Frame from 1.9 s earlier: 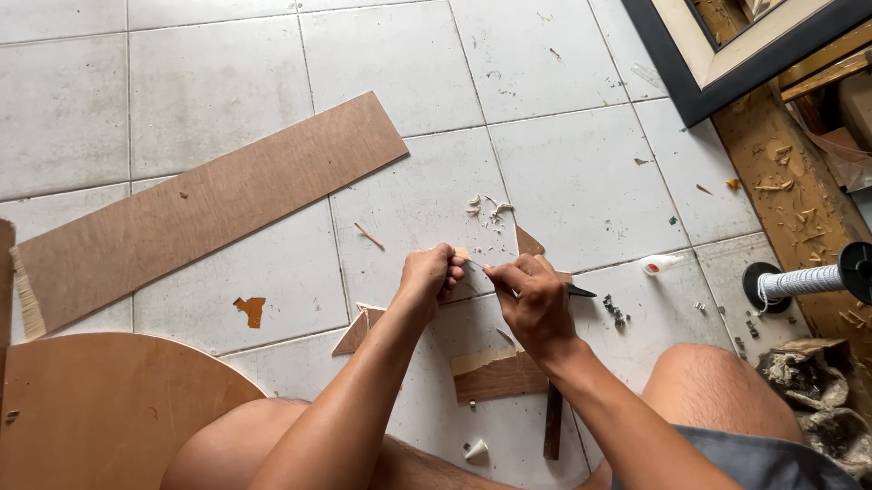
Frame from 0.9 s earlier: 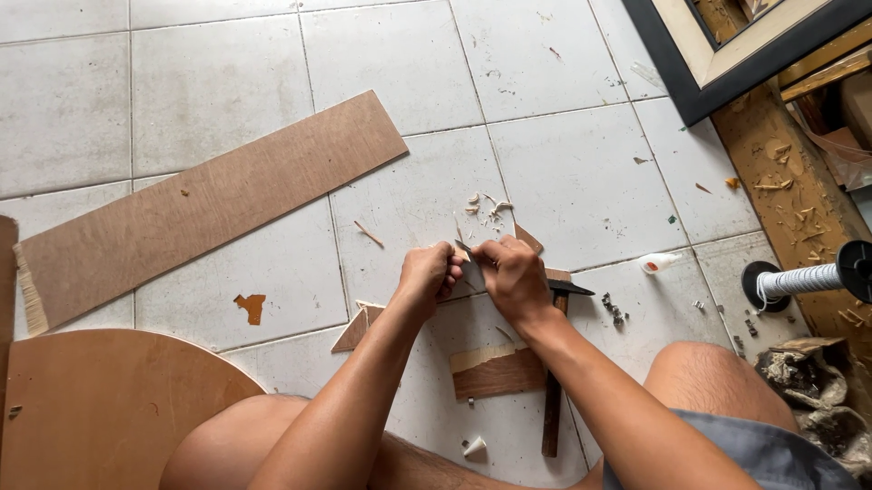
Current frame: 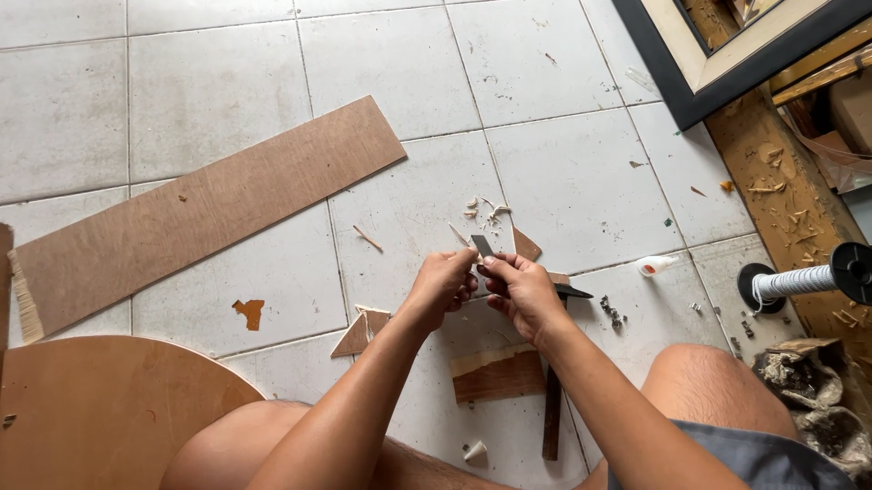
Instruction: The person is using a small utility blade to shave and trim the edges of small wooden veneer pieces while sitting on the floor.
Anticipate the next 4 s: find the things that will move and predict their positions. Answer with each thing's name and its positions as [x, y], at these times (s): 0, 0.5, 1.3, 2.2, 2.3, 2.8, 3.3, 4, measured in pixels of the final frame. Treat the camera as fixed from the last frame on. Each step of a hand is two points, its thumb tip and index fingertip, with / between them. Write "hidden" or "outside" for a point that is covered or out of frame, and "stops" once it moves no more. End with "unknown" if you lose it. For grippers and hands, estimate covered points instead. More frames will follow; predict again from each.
small utility blade: [482, 246] [476, 267] [472, 267] [472, 266] [471, 264] [464, 251] stops
left hand: [475, 258]/[473, 271] [455, 259]/[461, 272] stops
right hand: [486, 258]/[489, 259] [496, 271]/[489, 270] [484, 273]/[481, 283] [489, 268]/[486, 275] [487, 266]/[483, 275] [477, 258]/[474, 264] [484, 263]/[482, 274] [482, 264]/[480, 271]

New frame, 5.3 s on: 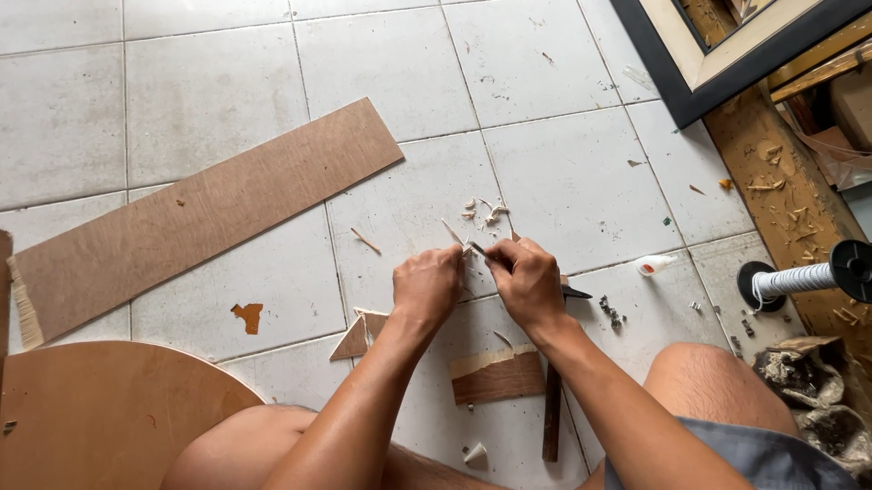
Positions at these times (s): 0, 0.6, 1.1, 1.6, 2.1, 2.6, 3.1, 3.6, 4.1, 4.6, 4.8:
small utility blade: [477, 248] [473, 250] [499, 222] [502, 230] [489, 250] [473, 297] [479, 294] [471, 311] [467, 306] [462, 325] [461, 328]
small plywood triangle: [463, 250] [459, 249] [484, 249] [445, 228] [360, 296] [361, 304] stops
small plywood triangle: [516, 237] [516, 237] [513, 239] [510, 241] [508, 243] [495, 320] [455, 332] [456, 336] [446, 330] [444, 325] [444, 323]
left hand: [458, 256]/[457, 273] [459, 259]/[458, 265] [479, 243]/[477, 267] [440, 247]/[452, 252] [352, 313]/[353, 335] [483, 329]/[474, 305] [449, 319]/[450, 305] [447, 314]/[451, 318] [456, 319]/[444, 321] [421, 307]/[438, 318] [422, 306]/[438, 316]
right hand: [490, 261]/[483, 257] [481, 262]/[477, 258] [502, 235]/[506, 238] [504, 245]/[510, 249] [502, 256]/[504, 253] [496, 307]/[498, 301] [487, 312]/[489, 303] [477, 313]/[476, 322] [477, 318]/[473, 311] [483, 332]/[471, 331] [482, 331]/[475, 338]

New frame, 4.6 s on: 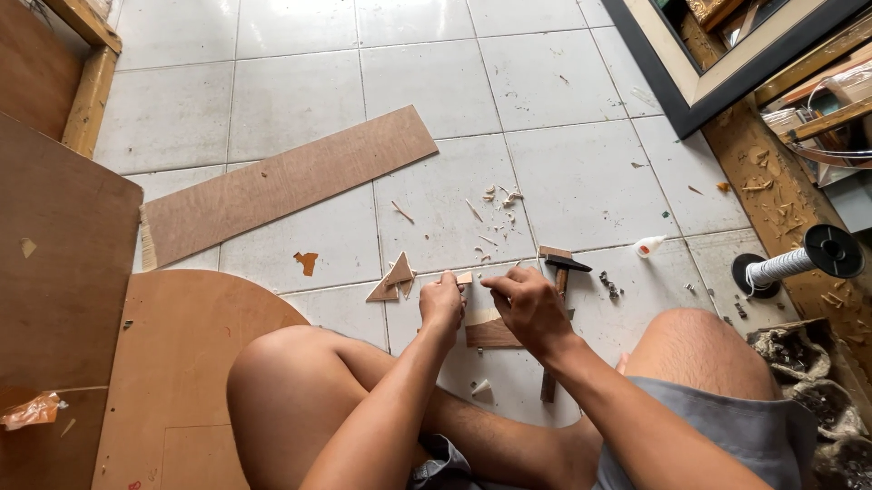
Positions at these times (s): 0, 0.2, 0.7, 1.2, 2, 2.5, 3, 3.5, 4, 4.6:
small utility blade: [478, 282] [477, 284] [475, 284] [470, 285] [469, 286] [468, 278] [488, 263] [473, 280] [477, 276] [470, 282]
right hand: [495, 289]/[485, 287] [494, 287]/[488, 293] [492, 287]/[488, 295] [487, 287]/[479, 294] [486, 286]/[483, 297] [483, 285]/[478, 288] [499, 277]/[495, 267] [485, 286]/[478, 279] [494, 286]/[486, 279] [488, 284]/[481, 291]

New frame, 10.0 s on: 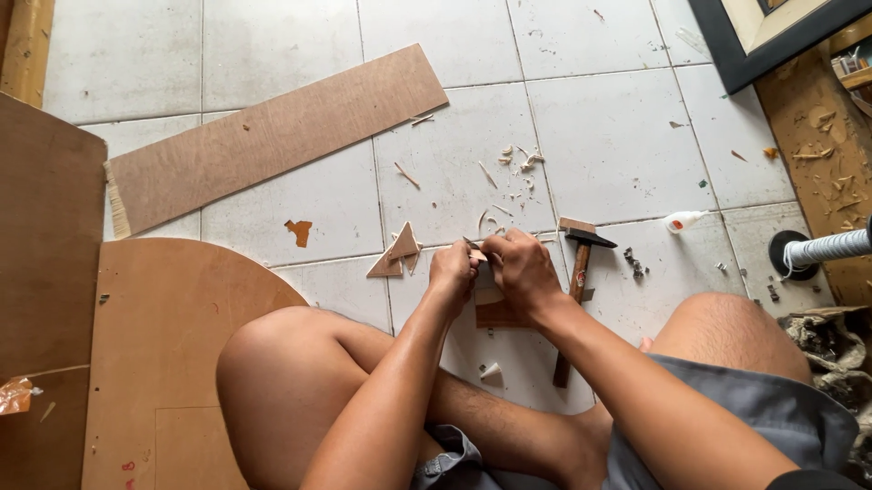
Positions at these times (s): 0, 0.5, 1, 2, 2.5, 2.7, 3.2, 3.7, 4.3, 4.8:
small utility blade: [473, 245] [486, 253] [513, 242] [539, 210] [548, 206] [543, 206] [540, 210] [530, 209] [485, 128] [482, 123]
small plywood triangle: [477, 255] [478, 256] [469, 243] [430, 264] [412, 274] stops
long plywood strip: [275, 139] [275, 139] [275, 139] [275, 139] [275, 139] [298, 144] [369, 177] [355, 181] [348, 178] [348, 176]
left hand: [466, 250]/[477, 263] [467, 250]/[478, 263] [463, 237]/[477, 261] [488, 278]/[467, 238] [418, 163]/[395, 115] [442, 169]/[412, 129] [476, 190]/[469, 147] [455, 199]/[446, 156] stops
right hand: [488, 251]/[485, 255] [500, 261]/[498, 265] [518, 258]/[516, 250] [545, 230]/[547, 220] [541, 217]/[545, 214] [537, 215]/[539, 212] [535, 218]/[534, 211] [529, 209]/[525, 218] [485, 133]/[487, 142] [485, 125]/[486, 134]

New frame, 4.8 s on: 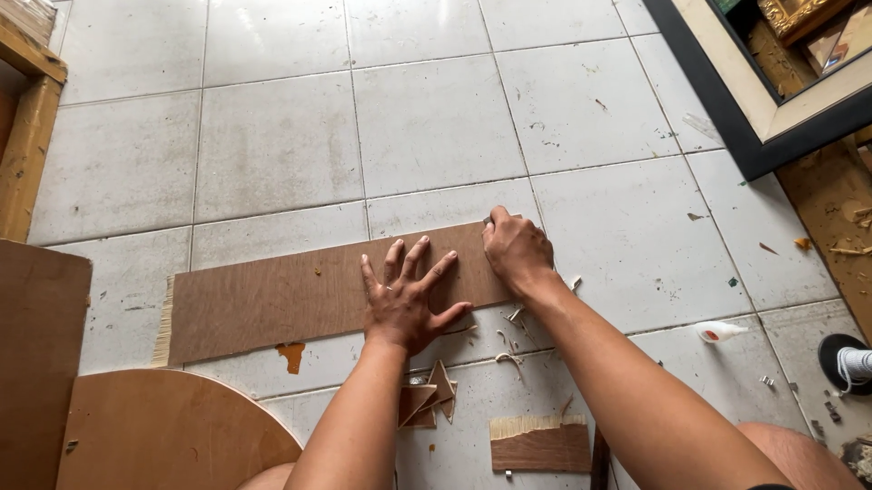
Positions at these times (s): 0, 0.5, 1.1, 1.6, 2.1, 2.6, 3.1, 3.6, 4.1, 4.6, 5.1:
small utility blade: [488, 220] [526, 217] [490, 220] [495, 245] [511, 334] [526, 354] stops
long plywood strip: [345, 290] [345, 290] [345, 290] [345, 290] [345, 290] [338, 293] [293, 285] [260, 267] stops
small rectangular plywood piece: hidden hidden hidden hidden hidden hidden [511, 217] [507, 275] [507, 323] [505, 291] [516, 283]
left hand: [465, 307]/[455, 258] [466, 309]/[455, 259] [465, 308]/[454, 258] [465, 304]/[454, 256] [466, 304]/[453, 256] [478, 272]/[463, 248] [477, 207]/[461, 201] [443, 217]/[417, 201] [475, 325]/[473, 310] [475, 287]/[471, 284] [450, 276]/[450, 277]
right hand: [491, 226]/[493, 231] [527, 223]/[522, 232] [494, 226]/[493, 232] [496, 255]/[493, 260] [514, 339]/[523, 344] [511, 255]/[532, 232] [506, 223]/[521, 212] [504, 286]/[511, 243] [527, 334]/[525, 325] [531, 296]/[529, 294] [531, 274]/[539, 272]

